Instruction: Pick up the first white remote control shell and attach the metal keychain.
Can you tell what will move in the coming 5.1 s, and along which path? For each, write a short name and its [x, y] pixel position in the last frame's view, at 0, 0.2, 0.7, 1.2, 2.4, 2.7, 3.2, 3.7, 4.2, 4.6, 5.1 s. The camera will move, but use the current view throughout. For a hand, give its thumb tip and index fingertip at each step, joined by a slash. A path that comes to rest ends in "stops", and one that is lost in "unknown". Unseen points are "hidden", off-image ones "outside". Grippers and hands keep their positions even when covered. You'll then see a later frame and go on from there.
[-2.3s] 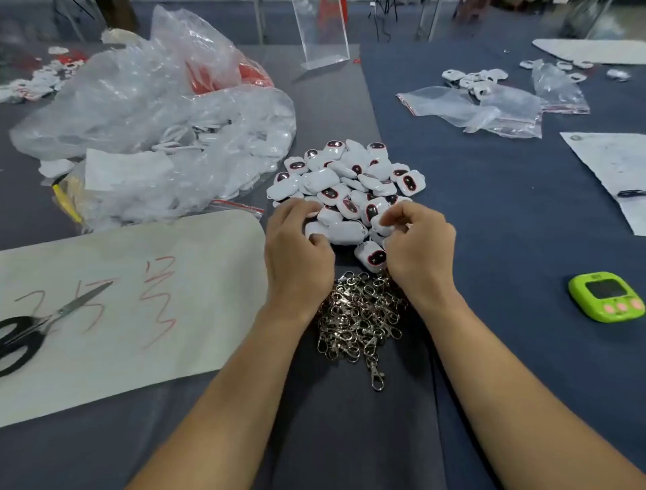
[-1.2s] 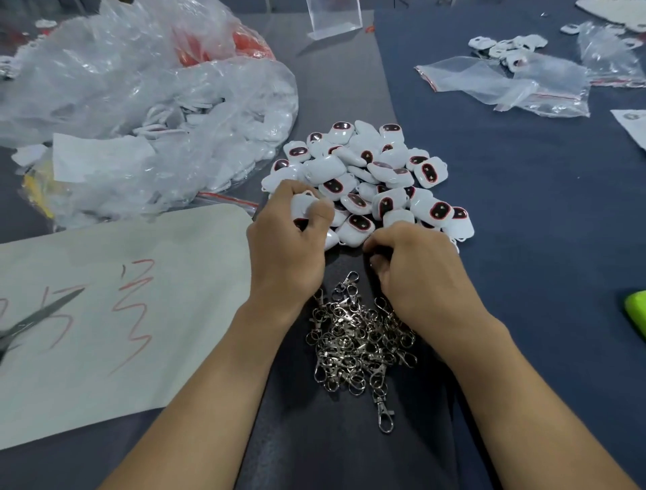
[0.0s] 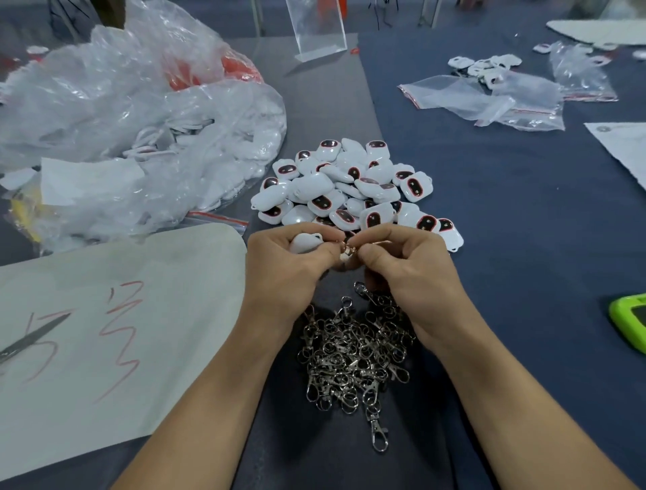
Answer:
white remote control shell: [305, 242] [309, 249] [309, 249] [311, 259] [313, 258] [307, 252] [313, 262] [313, 255] [317, 263] [329, 285] [324, 287]
metal keychain clasp: [347, 253] [345, 258] [352, 252] [351, 263] [358, 259] [352, 251] [352, 268] [350, 261] [351, 263] hidden hidden
left hand: [342, 245]/[342, 238] [342, 247]/[346, 240] [354, 254]/[351, 247] [349, 273]/[350, 268] [359, 262]/[356, 250] [353, 257]/[350, 247] [350, 277]/[352, 273] [347, 276]/[349, 274] [355, 272]/[351, 267] [335, 290]/[342, 287] [330, 294]/[340, 288]
right hand: [360, 250]/[349, 247] [351, 256]/[343, 255] [354, 249]/[350, 257] [351, 259]/[346, 268] [359, 260]/[358, 252] [356, 252]/[357, 248] [357, 264]/[356, 262] [354, 260]/[354, 258] [353, 259]/[356, 251] [329, 283]/[335, 277] [321, 283]/[322, 288]

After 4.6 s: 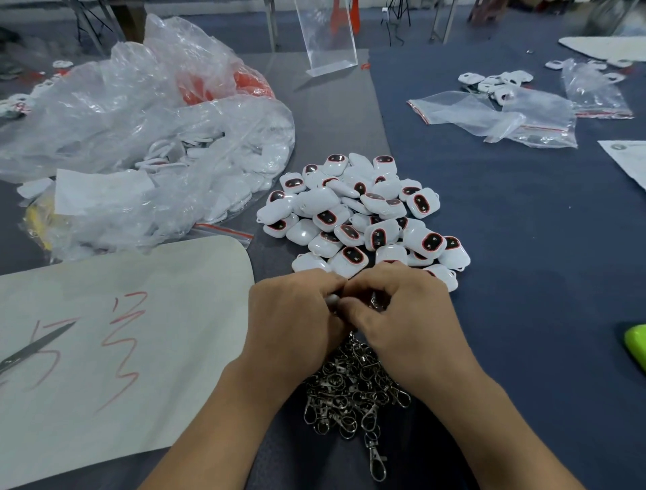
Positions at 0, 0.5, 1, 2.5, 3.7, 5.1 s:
white remote control shell: [330, 302] [325, 304] [325, 295] [344, 297] [368, 272] [364, 281]
metal keychain clasp: hidden hidden hidden [319, 316] [337, 289] [339, 289]
left hand: [336, 308]/[344, 305] [331, 311]/[341, 306] [355, 294]/[345, 296] [315, 278]/[323, 274] [333, 292]/[337, 288] [339, 300]/[343, 295]
right hand: [330, 301]/[335, 295] [322, 301]/[323, 307] [334, 290]/[333, 295] [330, 298]/[333, 279] [372, 271]/[359, 258] [369, 279]/[353, 266]

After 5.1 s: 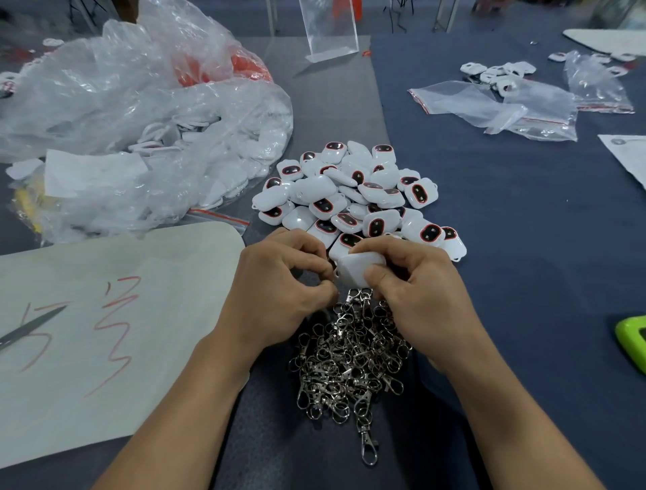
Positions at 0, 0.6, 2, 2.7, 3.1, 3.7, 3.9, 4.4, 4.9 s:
white remote control shell: [360, 269] [365, 271] [393, 264] [367, 282] [364, 284] [357, 291] [366, 274] [369, 276] [389, 307]
metal keychain clasp: [335, 277] [335, 274] [345, 269] [347, 295] [347, 296] [340, 291] [346, 295] stops
left hand: [335, 288]/[339, 283] [330, 281]/[334, 280] [339, 275]/[345, 274] [351, 302]/[348, 296] [350, 302]/[348, 301] [343, 300]/[339, 298] [344, 297]/[342, 292] [355, 301]/[356, 297] [350, 283]/[352, 282]
right hand: [366, 267]/[350, 254] [371, 270]/[349, 258] [374, 247]/[377, 245] [359, 279]/[353, 270] [355, 277]/[353, 280] [349, 284]/[349, 285] [364, 270]/[355, 266] [370, 269]/[360, 262] [343, 289]/[344, 281]

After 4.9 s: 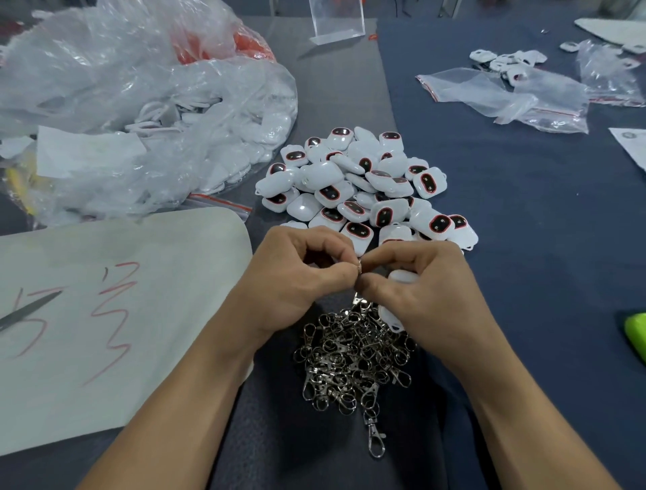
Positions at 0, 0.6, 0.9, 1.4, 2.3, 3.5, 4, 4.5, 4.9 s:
white remote control shell: [399, 298] [407, 297] [409, 297] [405, 302] [416, 288] [367, 278] [365, 284] [379, 261] [378, 256]
metal keychain clasp: [359, 283] [368, 290] [370, 283] [363, 286] [362, 280] [349, 299] [347, 298] [357, 267] [352, 251]
left hand: [360, 273]/[362, 272] [367, 288]/[371, 281] [367, 279]/[372, 271] [366, 284]/[367, 270] [356, 284]/[365, 276] [347, 301]/[348, 296] [352, 297]/[342, 291] [354, 264]/[358, 254] [359, 254]/[356, 244]
right hand: [351, 279]/[353, 270] [374, 287]/[370, 287] [372, 273]/[372, 269] [363, 276]/[359, 271] [365, 263]/[370, 264] [366, 267]/[361, 266] [363, 272]/[358, 280] [380, 254]/[362, 252] [380, 251]/[366, 249]

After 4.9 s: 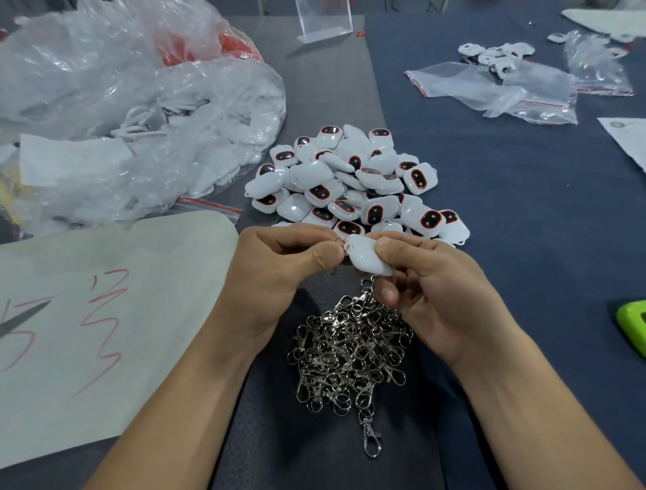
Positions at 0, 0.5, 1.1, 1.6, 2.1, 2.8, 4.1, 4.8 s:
white remote control shell: [368, 255] [374, 253] [377, 250] [385, 249] [381, 255] [384, 251] [395, 248] [404, 241]
metal keychain clasp: [341, 251] [343, 257] [348, 258] [351, 250] [347, 246] [352, 247] [367, 259] [361, 244]
left hand: [348, 253]/[345, 243] [333, 258]/[339, 252] [352, 262]/[355, 258] [358, 258]/[360, 236] [350, 249]/[358, 228] [357, 260]/[361, 264] [354, 248]/[357, 243] [344, 244]/[360, 236]
right hand: [370, 249]/[356, 247] [379, 240]/[370, 240] [381, 237]/[371, 237] [388, 241]/[373, 243] [380, 245]/[375, 247] [383, 239]/[370, 239] [394, 236]/[380, 236] [402, 238]/[392, 228]

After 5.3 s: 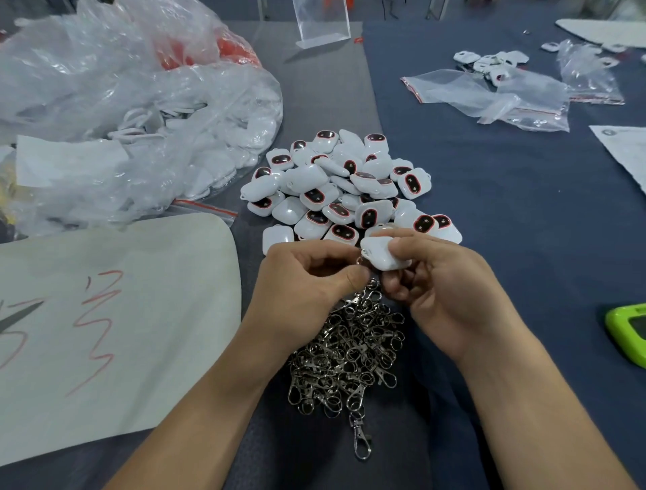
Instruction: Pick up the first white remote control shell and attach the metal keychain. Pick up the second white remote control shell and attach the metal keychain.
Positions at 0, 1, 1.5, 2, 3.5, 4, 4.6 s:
white remote control shell: [387, 252] [472, 300] [472, 296] stops
metal keychain clasp: [363, 268] [449, 330] [444, 334] hidden hidden hidden hidden
white remote control shell: hidden [426, 259] [421, 259] [361, 249] [376, 250] [391, 246] [391, 250]
metal keychain clasp: hidden [378, 285] [382, 301] [344, 275] [341, 265] [352, 256] [348, 256]
left hand: [368, 272]/[368, 254] [364, 285]/[372, 269] [377, 294]/[379, 279] [342, 261]/[344, 245] [345, 276]/[342, 265] [350, 261]/[349, 251] [343, 260]/[349, 253]
right hand: [385, 249]/[365, 240] [455, 267]/[438, 273] [414, 270]/[393, 244] [367, 244]/[361, 240] [335, 267]/[348, 251] [356, 256]/[352, 251] [349, 250]/[349, 249]

